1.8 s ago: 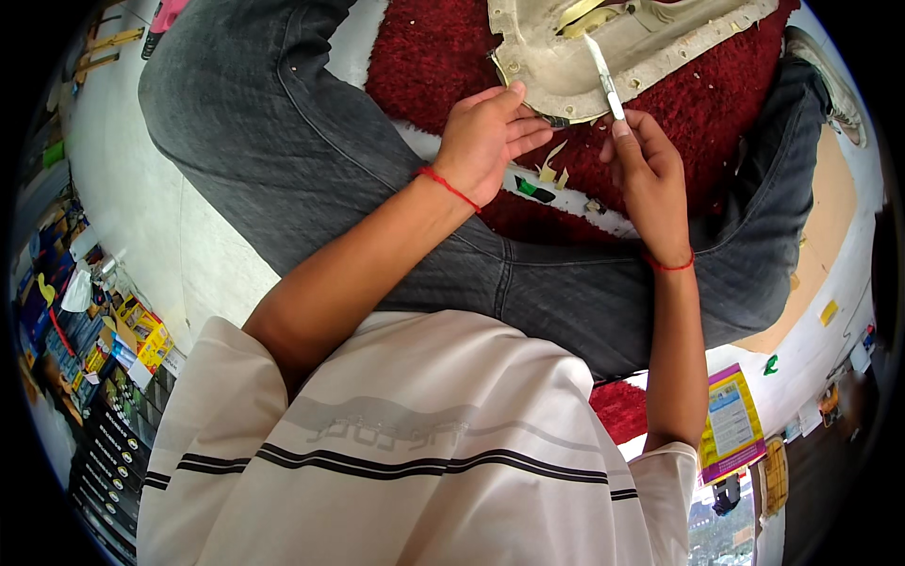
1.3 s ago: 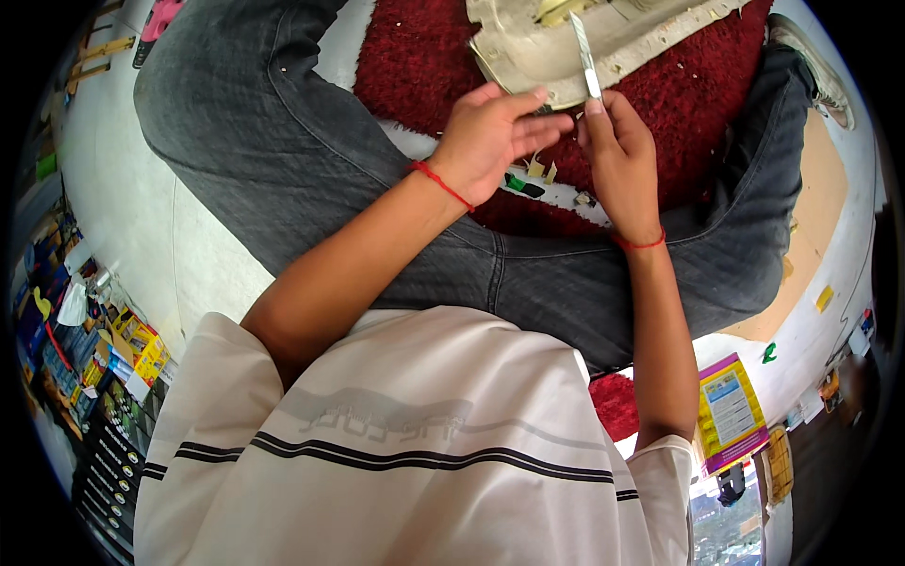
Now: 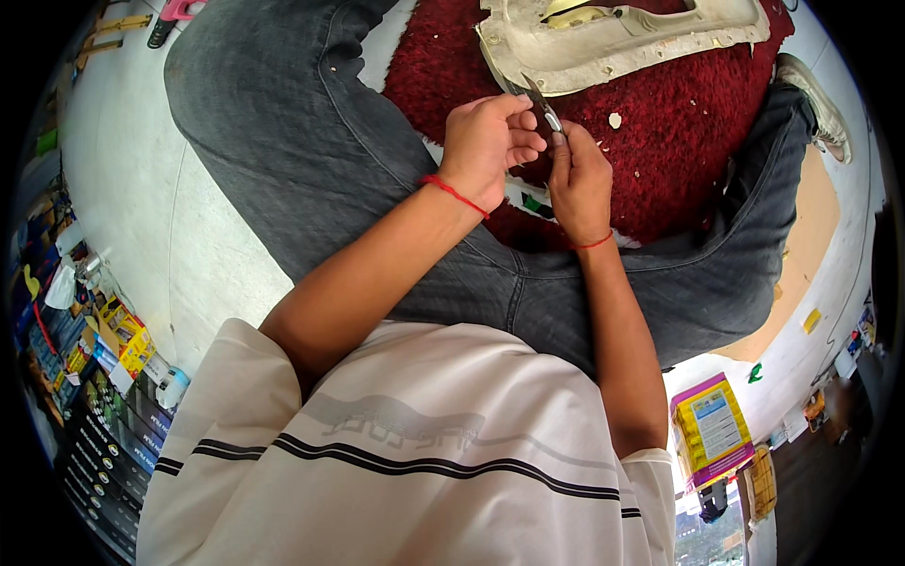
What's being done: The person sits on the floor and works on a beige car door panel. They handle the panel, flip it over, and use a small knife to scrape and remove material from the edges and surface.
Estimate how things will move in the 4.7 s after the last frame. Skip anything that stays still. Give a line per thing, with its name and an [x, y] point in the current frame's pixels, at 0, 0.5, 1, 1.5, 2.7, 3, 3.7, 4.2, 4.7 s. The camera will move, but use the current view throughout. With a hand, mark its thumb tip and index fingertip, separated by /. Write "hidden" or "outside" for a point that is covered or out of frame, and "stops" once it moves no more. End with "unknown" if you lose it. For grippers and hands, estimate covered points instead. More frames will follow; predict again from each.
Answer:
small silver knife: [549, 113] [549, 108] [544, 110] [538, 118] [525, 82] [529, 98] [528, 100] [534, 98] [522, 99]
thin trim strip with dark end: [520, 91] [521, 92] [516, 91] [517, 94] [537, 95] [548, 94] [559, 84] [565, 93] [563, 85]
left hand: [523, 99]/[529, 106] [524, 100]/[529, 108] [520, 97]/[521, 105] [520, 101]/[522, 109] [545, 102]/[561, 107] [561, 104]/[576, 100] [573, 89]/[578, 87] [578, 103]/[585, 105] [582, 101]/[585, 98]
right hand: [560, 136]/[557, 127] [562, 134]/[561, 123] [556, 134]/[552, 125] [549, 142]/[544, 136] [485, 183]/[492, 161] [497, 197]/[487, 164] [507, 171]/[503, 143] [516, 182]/[520, 151] [512, 137]/[508, 119]

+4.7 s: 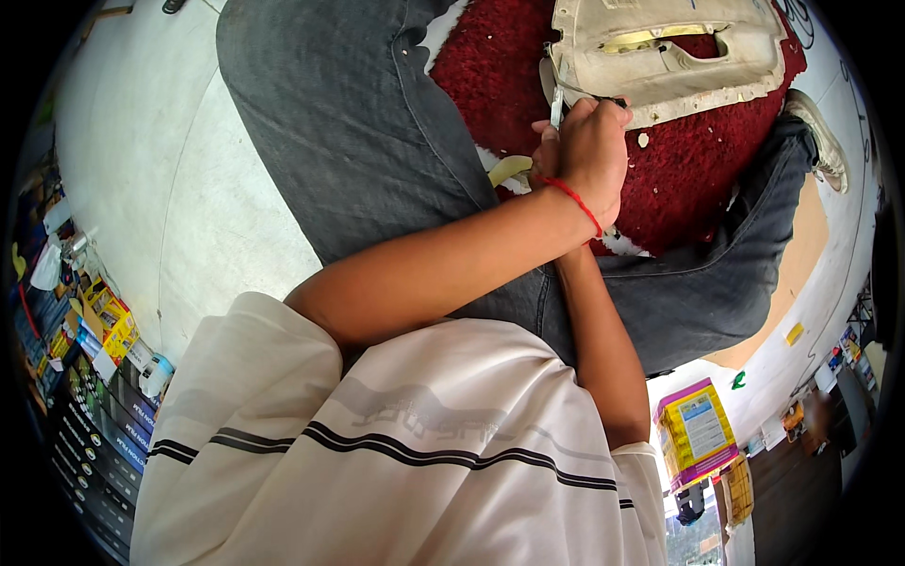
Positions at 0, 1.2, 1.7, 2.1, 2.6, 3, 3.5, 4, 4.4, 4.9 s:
beige car door panel: [665, 50] [675, 51] [674, 47] [675, 53] [673, 53] [673, 59] [673, 59] [690, 84] [689, 84] [708, 78]
small silver knife: [557, 105] [555, 77] [555, 68] [561, 89] [554, 89] [565, 102] [698, 149] [683, 124] [677, 128] [689, 139]
thin trim strip with dark end: [602, 98] [621, 77] [620, 74] [625, 74] [629, 77] [672, 90] hidden hidden hidden hidden
left hand: [619, 115]/[620, 112] [646, 98]/[642, 111] [643, 100]/[640, 112] [650, 92]/[651, 108] [656, 99]/[652, 114] [667, 101]/[683, 118] [564, 93]/[568, 93] [592, 93]/[599, 115] [577, 89]/[577, 115] [589, 102]/[592, 127]
right hand: [545, 141]/[540, 122] [541, 109]/[526, 105] [536, 98]/[527, 99] [550, 127]/[538, 124] [544, 118]/[527, 118] [554, 143]/[540, 138] [680, 179]/[661, 169] [671, 149]/[652, 141] [666, 154]/[648, 146] [676, 161]/[658, 154]

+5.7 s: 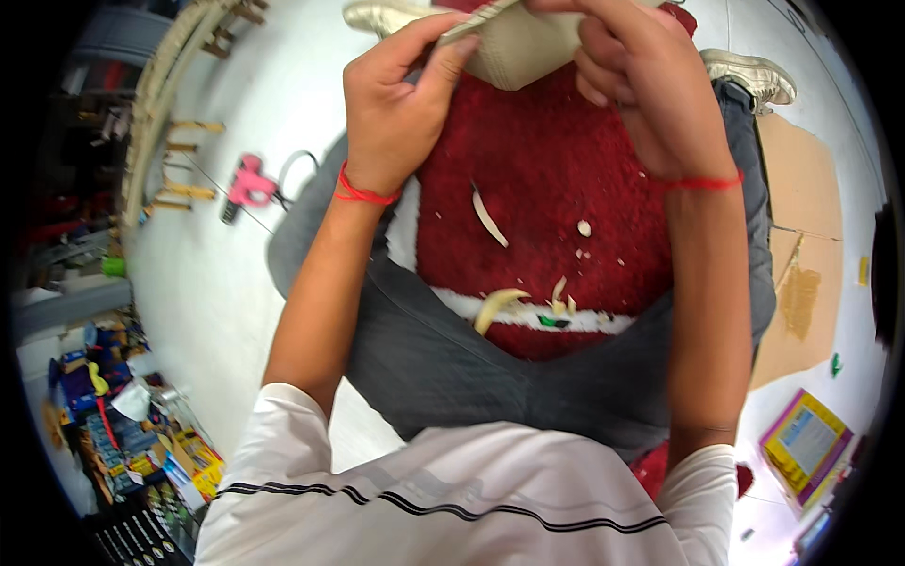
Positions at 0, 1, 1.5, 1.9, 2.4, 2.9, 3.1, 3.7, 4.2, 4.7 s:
beige car door panel: [526, 37] [487, 18] [470, 22] [465, 19] [478, 20] [473, 23] [472, 25] [467, 29] [469, 27] [463, 54]
small silver knife: hidden [453, 84] [471, 78] [472, 64] [451, 56] [479, 70] [478, 67] [455, 76] [479, 49] [447, 17]
left hand: [470, 45]/[471, 27] [441, 77]/[449, 68] [464, 94]/[465, 72] [453, 84]/[457, 73] [469, 94]/[467, 82] [464, 88]/[468, 80] [459, 90]/[460, 79] [461, 97]/[465, 87] [455, 93]/[460, 86] [459, 102]/[463, 95]
right hand: outside/[568, 17] [493, 100]/[482, 80] [515, 92]/[502, 69] [520, 73]/[511, 56] [513, 61]/[501, 45] [526, 87]/[521, 70] [527, 81]/[521, 67] [518, 79]/[512, 65] [525, 53]/[518, 40] [466, 55]/[463, 27]

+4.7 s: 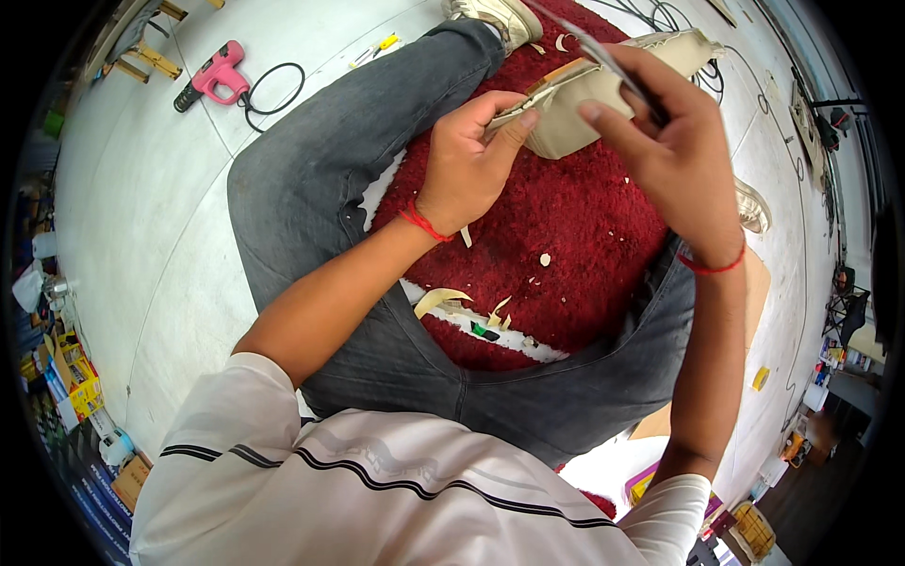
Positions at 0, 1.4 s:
beige car door panel: [594, 96] [589, 175]
small silver knife: [601, 54] [696, 277]
left hand: [539, 119]/[539, 112] [543, 257]/[535, 237]
right hand: [598, 100]/[601, 69] [675, 262]/[660, 264]

